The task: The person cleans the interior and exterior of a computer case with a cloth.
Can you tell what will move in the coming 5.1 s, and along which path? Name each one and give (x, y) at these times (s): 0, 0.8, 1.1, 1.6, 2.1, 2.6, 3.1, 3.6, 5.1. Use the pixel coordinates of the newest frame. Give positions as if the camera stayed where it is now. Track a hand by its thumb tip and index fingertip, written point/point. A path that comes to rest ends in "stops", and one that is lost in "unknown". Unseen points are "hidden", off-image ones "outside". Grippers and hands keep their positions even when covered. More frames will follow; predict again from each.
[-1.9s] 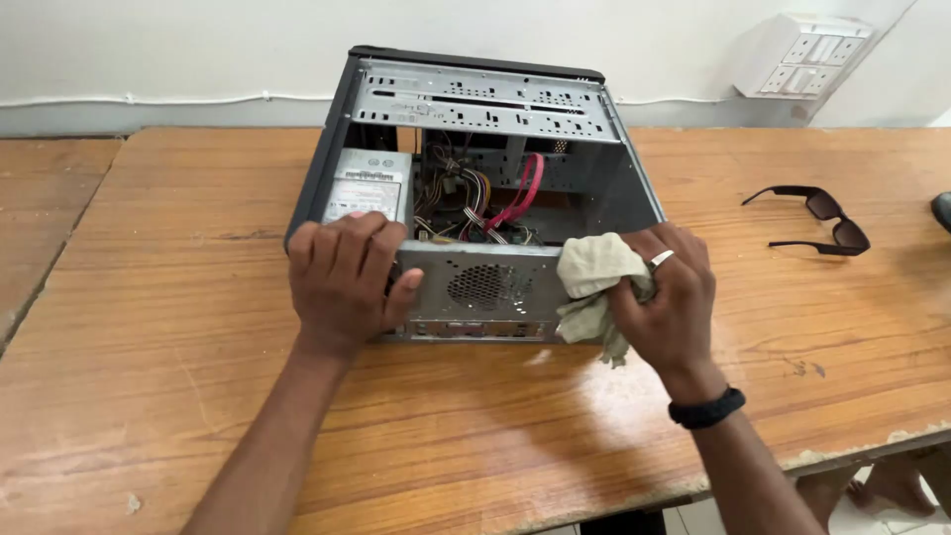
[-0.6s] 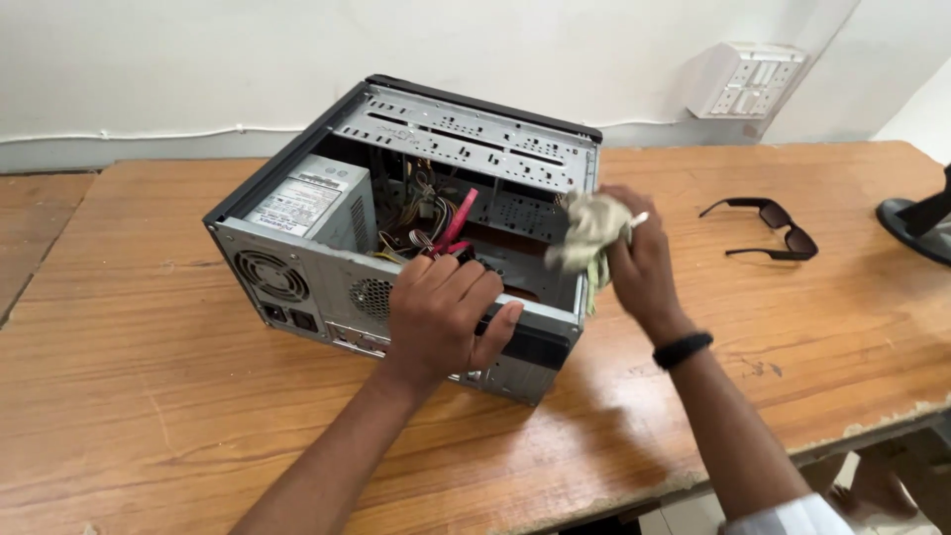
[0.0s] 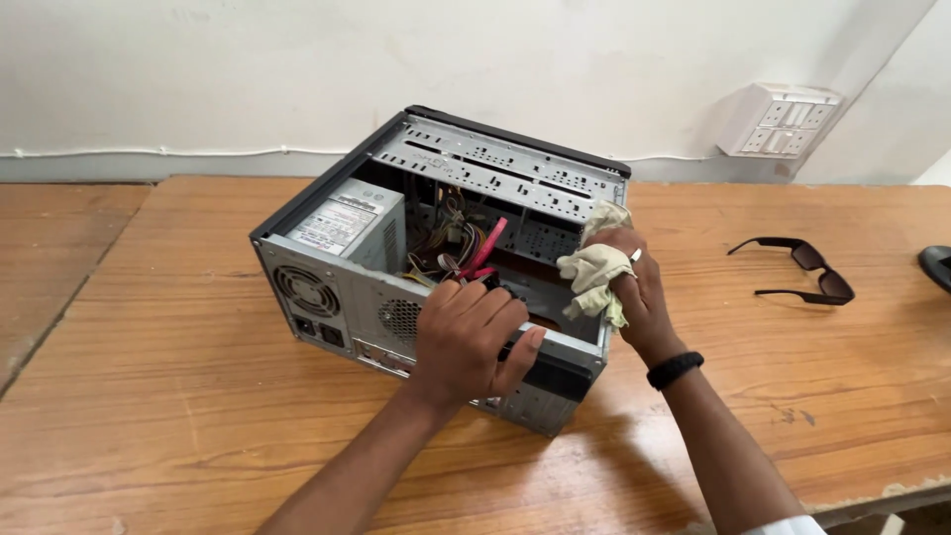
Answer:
pale green cloth: (597, 272) (598, 285) (598, 342) (593, 284) (595, 256) (597, 305) (592, 289) (596, 267) (627, 263)
left hand: (542, 327)/(511, 326) (539, 324)/(516, 327) (544, 323)/(517, 328) (539, 316)/(516, 327) (532, 315)/(510, 327) stops
right hand: (612, 269)/(585, 258) (630, 291)/(583, 256) (628, 336)/(590, 314) (618, 277)/(598, 250) (629, 257)/(593, 235) (624, 307)/(589, 279) (624, 280)/(595, 252) (628, 257)/(596, 236) (614, 272)/(572, 281)

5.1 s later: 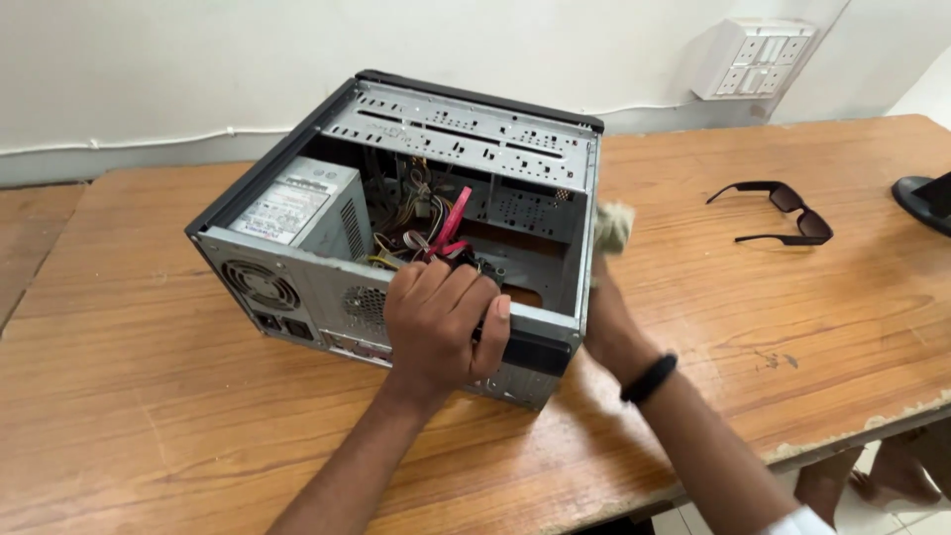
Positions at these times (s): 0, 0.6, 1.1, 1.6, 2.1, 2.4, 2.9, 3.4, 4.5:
open computer case: (409, 238) (419, 238) (413, 242) (414, 252) (413, 247) (409, 245) (415, 234) (416, 249) (426, 264)
pale green cloth: (611, 230) (625, 218) (622, 276) (622, 225) (630, 213) (607, 281) (624, 215) (620, 292) (630, 295)
left hand: (500, 291)/(485, 304) (502, 296)/(490, 306) (502, 303)/(488, 311) (502, 303)/(490, 314) (501, 301)/(488, 312) (500, 302)/(486, 311) (500, 303)/(487, 312) (508, 309)/(493, 315) (511, 314)/(495, 319)
right hand: (597, 240)/(555, 250) (604, 238)/(564, 233) (607, 294)/(576, 281) (610, 235)/(569, 244) (625, 220)/(584, 219) (597, 300)/(566, 302) (613, 235)/(592, 218) (608, 318)/(580, 299) (618, 339)/(606, 303)

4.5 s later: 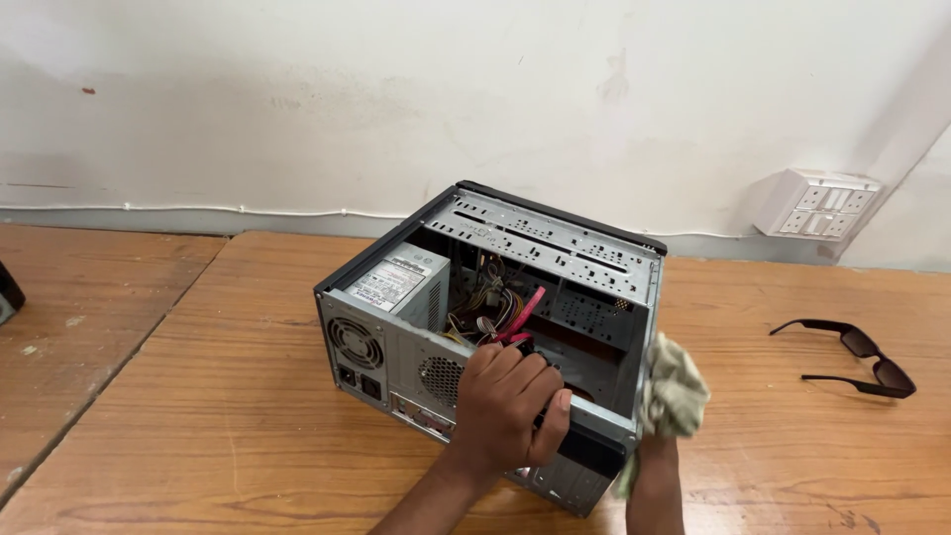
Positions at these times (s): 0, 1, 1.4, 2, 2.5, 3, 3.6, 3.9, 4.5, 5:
open computer case: (493, 342) (505, 338) (523, 344) (511, 336) (502, 341) (501, 343) (499, 346) (503, 341) stops
pale green cloth: (670, 394) (566, 407) (506, 384) (604, 454) (438, 354) (470, 370) (504, 384) (377, 304) (458, 341) (583, 398)
left hand: (563, 391)/(548, 395) (547, 386)/(555, 347) (451, 360)/(461, 344) (598, 448)/(596, 383) (419, 355)/(413, 316) (461, 374)/(449, 336) (484, 398)/(482, 364) (374, 360)/(349, 316) (445, 401)/(465, 357) (580, 390)/(560, 395)
right hand: (658, 435)/(647, 401) (551, 410)/(558, 366) (571, 418)/(625, 364) (639, 405)/(618, 394) (600, 418)/(600, 405) (600, 415)/(593, 404) (606, 417)/(592, 410) (610, 416)/(595, 408) stops

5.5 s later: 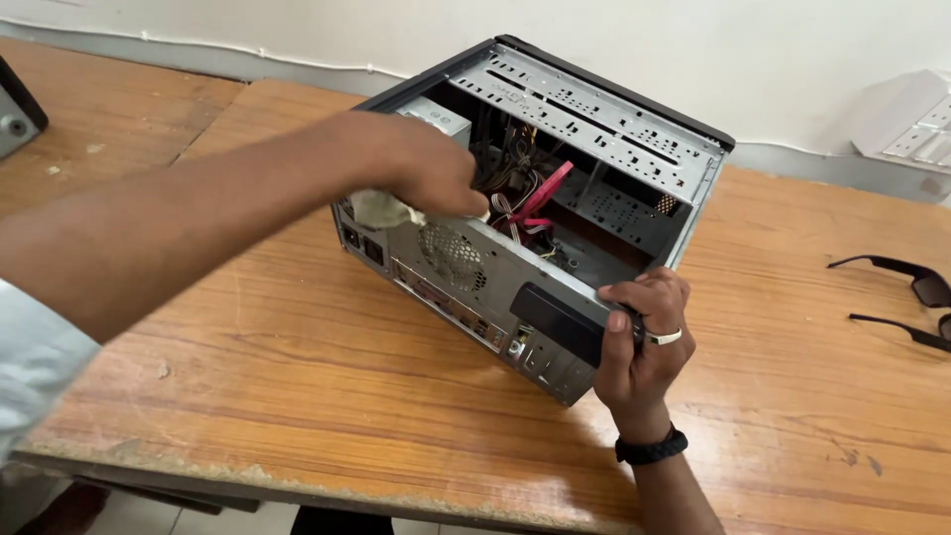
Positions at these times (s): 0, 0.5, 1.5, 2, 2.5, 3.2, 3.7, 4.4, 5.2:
open computer case: (528, 215) (511, 208) (499, 212) (488, 204) (503, 199) (506, 203) (510, 199) stops
pale green cloth: (386, 210) (468, 232) (474, 234) (477, 242) (351, 182) (337, 228) (408, 302) (374, 277) (542, 405)
left hand: (484, 203)/(422, 214) (531, 225)/(489, 233) (514, 211)/(497, 228) (470, 322)/(472, 249) (383, 260)/(346, 202) (407, 291)/(386, 228) (489, 328)/(426, 281) (428, 286)/(378, 256) (522, 384)/(549, 353)

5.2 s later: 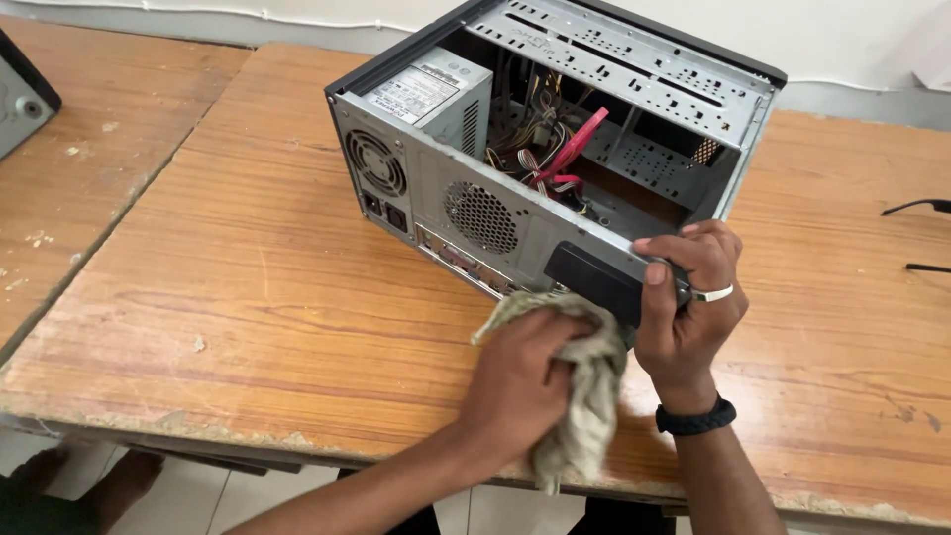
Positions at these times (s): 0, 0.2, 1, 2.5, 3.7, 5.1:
open computer case: (550, 156) (546, 153) (545, 164) (485, 154) stops
pale green cloth: (576, 379) (614, 397) (610, 404) (521, 307) (616, 313) (734, 154)
left hand: (555, 358)/(584, 326) (594, 393)/(624, 370) (568, 350)/(573, 321) (486, 161)/(470, 184) (485, 166)/(458, 193) (490, 161)/(467, 194)
right hand: (657, 258)/(651, 252) (654, 257)/(651, 248) (664, 319)/(638, 261) (528, 303)/(522, 198) (653, 325)/(630, 256) (722, 146)/(718, 116)

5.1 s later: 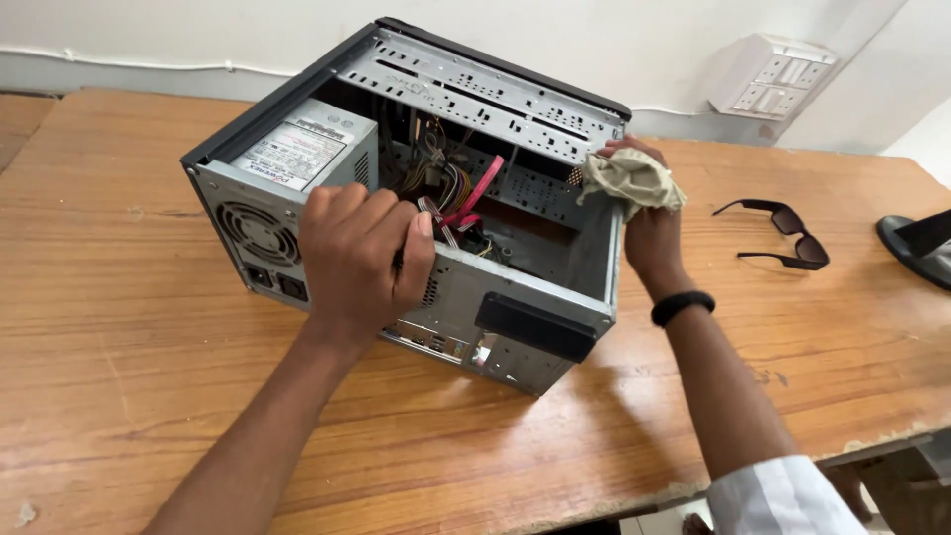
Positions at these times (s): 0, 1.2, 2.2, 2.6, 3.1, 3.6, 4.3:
pale green cloth: (632, 180) (633, 253) (628, 213) (622, 342) (642, 307) (665, 265) (590, 253)
left hand: (423, 215)/(401, 248) (427, 213)/(412, 242) (425, 209)/(416, 233) (426, 211)/(419, 231) (428, 212)/(413, 241) (431, 211)/(412, 246) (431, 218)/(412, 249)
right hand: (621, 174)/(613, 147) (615, 260)/(629, 220) (592, 268)/(596, 239) (596, 365)/(584, 353) (608, 236)/(597, 236) (631, 315)/(616, 286) (604, 243)/(598, 233)

